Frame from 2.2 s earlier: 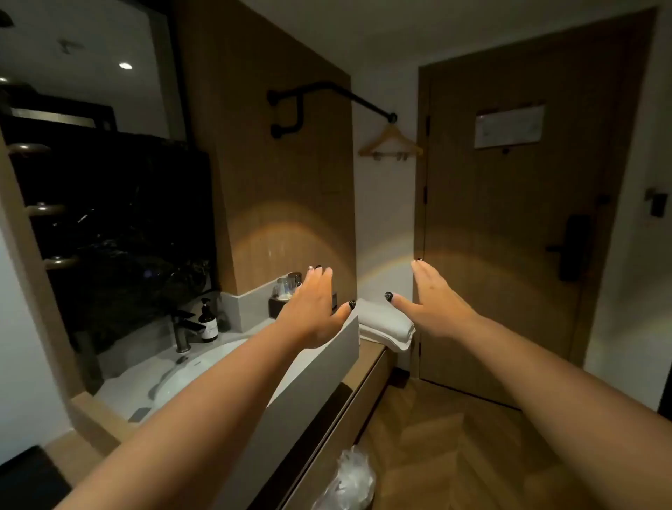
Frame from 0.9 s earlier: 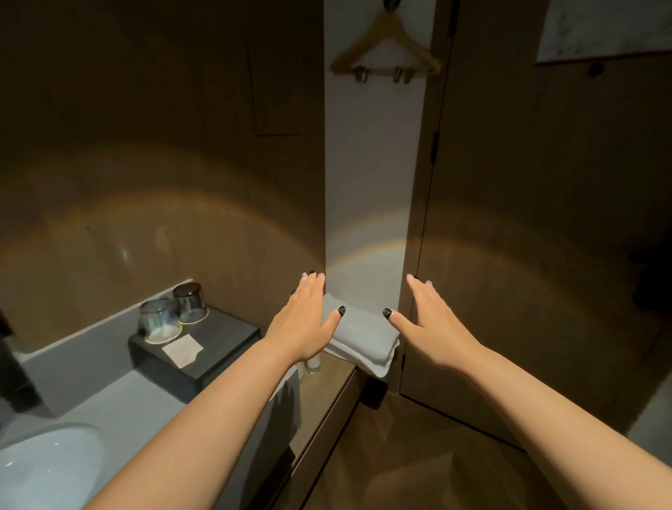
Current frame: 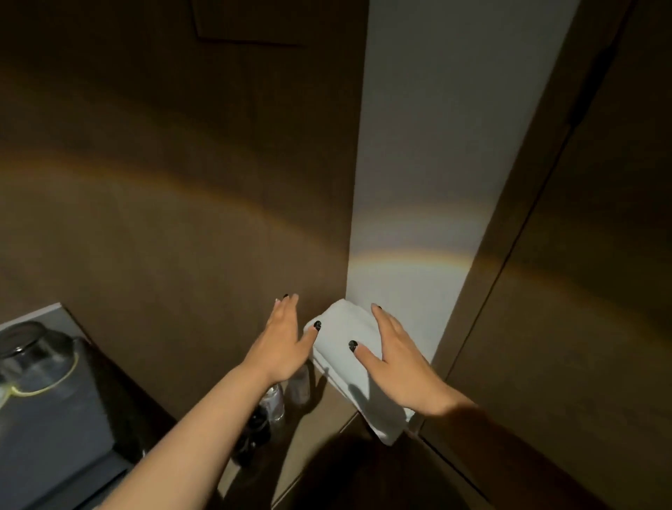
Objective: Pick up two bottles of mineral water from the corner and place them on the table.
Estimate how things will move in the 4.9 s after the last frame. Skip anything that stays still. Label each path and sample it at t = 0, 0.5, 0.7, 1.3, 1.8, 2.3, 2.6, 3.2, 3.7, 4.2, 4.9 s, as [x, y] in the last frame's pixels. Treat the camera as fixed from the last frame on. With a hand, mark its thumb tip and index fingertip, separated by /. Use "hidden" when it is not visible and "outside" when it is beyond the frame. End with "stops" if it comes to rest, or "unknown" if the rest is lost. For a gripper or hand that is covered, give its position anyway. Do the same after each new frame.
clear water bottle with white cap: hidden [275, 387] [275, 387] [272, 382] [259, 355] [259, 360] [269, 363] [258, 373] [260, 374] [255, 310] [242, 231]
clear water bottle with white cap: [298, 385] [298, 385] [298, 385] [298, 385] [298, 385] [298, 385] [298, 385] [298, 388] [307, 364] [291, 269] [313, 212]
left hand: [315, 322]/[294, 290] [279, 322]/[260, 316] [271, 340]/[262, 337] [268, 380]/[266, 376] [246, 351]/[239, 350] [235, 337]/[238, 336] [248, 346]/[261, 348] [245, 359]/[257, 360] [248, 356]/[257, 355] [240, 294]/[242, 298] [221, 209]/[245, 202]
right hand: [354, 338]/[372, 299] [312, 320]/[328, 297] [308, 327]/[318, 308] [300, 369]/[298, 350] [271, 359]/[271, 341] [265, 379]/[260, 373] [276, 379]/[266, 382] [282, 378]/[281, 360] [302, 334]/[307, 320] [297, 230]/[300, 218] [317, 162]/[315, 169]

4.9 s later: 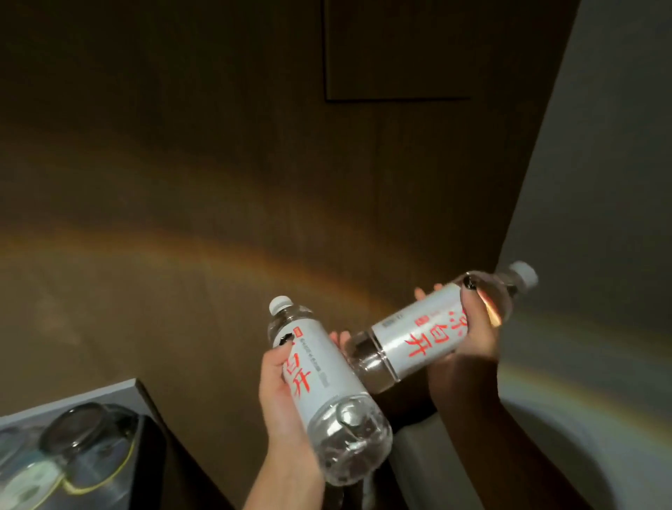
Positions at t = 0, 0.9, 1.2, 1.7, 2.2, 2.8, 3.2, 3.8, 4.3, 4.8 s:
clear water bottle with white cap: [327, 389] outside hidden hidden hidden hidden hidden hidden hidden hidden
clear water bottle with white cap: [436, 327] outside outside hidden hidden hidden hidden hidden hidden hidden
left hand: [305, 341]/[342, 332] outside unknown
right hand: [462, 284]/[452, 280] outside outside unknown

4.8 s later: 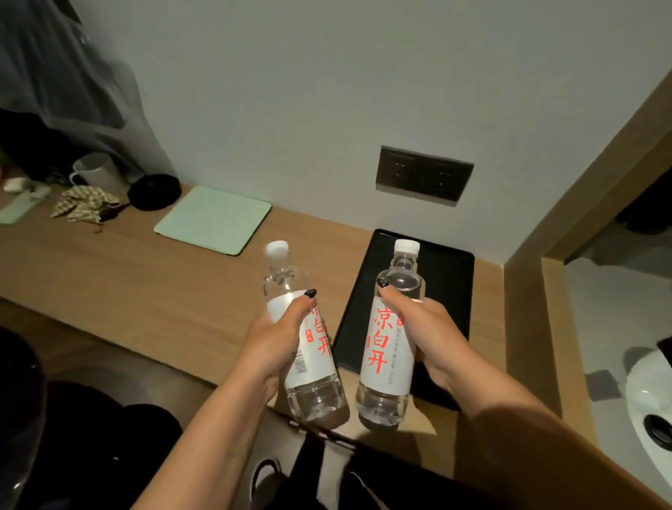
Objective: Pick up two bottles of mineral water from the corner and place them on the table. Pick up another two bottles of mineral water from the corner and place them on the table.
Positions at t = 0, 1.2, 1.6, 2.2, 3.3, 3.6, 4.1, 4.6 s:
clear water bottle with white cap: [303, 336] [278, 200] [281, 201] [280, 210] [280, 210] hidden hidden hidden
clear water bottle with white cap: [391, 336] [324, 218] [323, 219] [322, 222] [322, 222] hidden hidden hidden
left hand: [313, 299]/[312, 312] [285, 203]/[279, 183] [284, 215]/[279, 187] [278, 161]/[280, 125] outside unknown
right hand: [378, 290]/[378, 304] [298, 204]/[323, 195] [295, 211]/[321, 196] [312, 180]/[356, 165] outside unknown

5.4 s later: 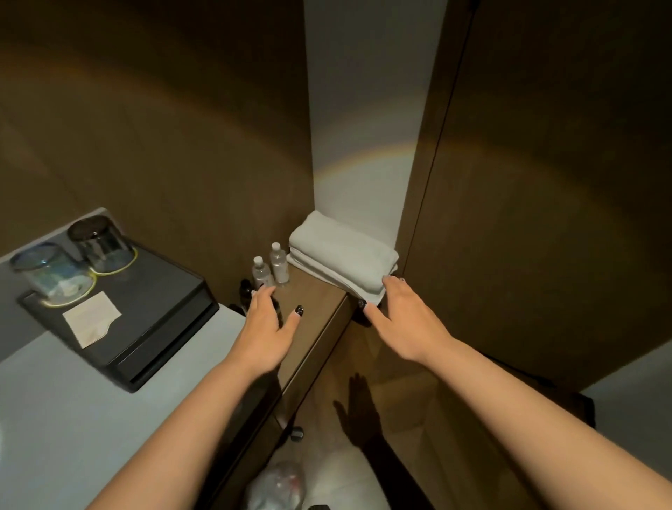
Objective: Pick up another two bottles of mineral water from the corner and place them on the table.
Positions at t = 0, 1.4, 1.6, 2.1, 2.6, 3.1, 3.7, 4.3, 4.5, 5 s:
clear water bottle with white cap: [262, 273] [262, 273] [262, 273] [264, 273] [275, 278] [313, 275] [321, 260] [311, 231] [315, 220] [332, 203]
clear water bottle with white cap: [279, 263] [279, 263] [279, 263] [279, 263] [279, 263] [279, 263] [281, 264] [285, 237] [292, 228] [315, 214]
left hand: [299, 309]/[273, 282] [276, 249]/[259, 248] [268, 256]/[255, 252] [262, 262]/[258, 256] [268, 257]/[267, 253] [280, 253]/[266, 255] [289, 258]/[272, 258] [280, 226]/[277, 232] [282, 213]/[283, 219] [287, 197]/[307, 201]
right hand: [365, 301]/[381, 276] [299, 223]/[298, 224] [299, 237]/[294, 237] [292, 253]/[288, 256] [281, 277]/[274, 269] [302, 269]/[302, 264] [309, 238]/[309, 254] [300, 207]/[298, 222] [304, 196]/[304, 211] [324, 191]/[321, 196]

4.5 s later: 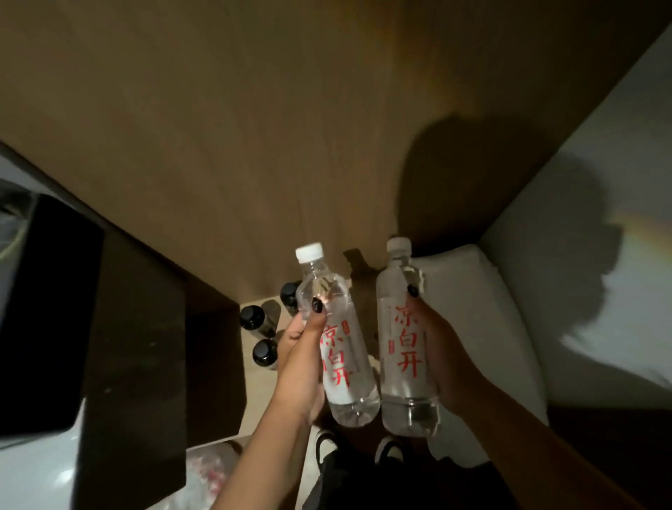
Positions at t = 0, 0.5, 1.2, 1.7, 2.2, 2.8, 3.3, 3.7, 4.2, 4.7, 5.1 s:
clear water bottle with white cap: [406, 339] [470, 404] outside hidden hidden hidden hidden hidden outside outside outside
clear water bottle with white cap: [337, 339] [340, 475] outside hidden hidden hidden hidden hidden hidden outside outside
left hand: [327, 312]/[338, 306] [266, 385]/[337, 411] unknown
right hand: [406, 302]/[389, 320] [427, 392]/[424, 370] outside unknown

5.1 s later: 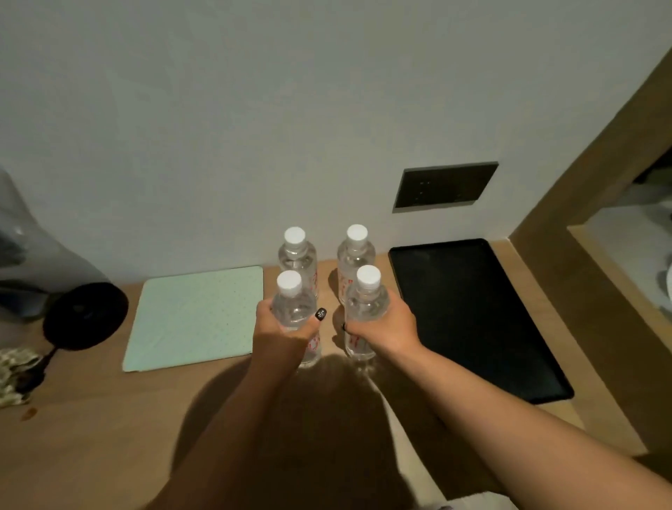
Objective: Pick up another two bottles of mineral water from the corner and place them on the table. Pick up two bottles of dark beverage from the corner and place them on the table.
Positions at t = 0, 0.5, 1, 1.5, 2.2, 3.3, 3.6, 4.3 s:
left hand: [318, 323]/[286, 297] [327, 327]/[296, 297] [338, 295]/[301, 243] [627, 341]/[585, 268] outside outside outside outside
right hand: [343, 323]/[362, 292] [339, 327]/[360, 298] [357, 332]/[391, 270] [651, 386]/outside outside outside outside outside

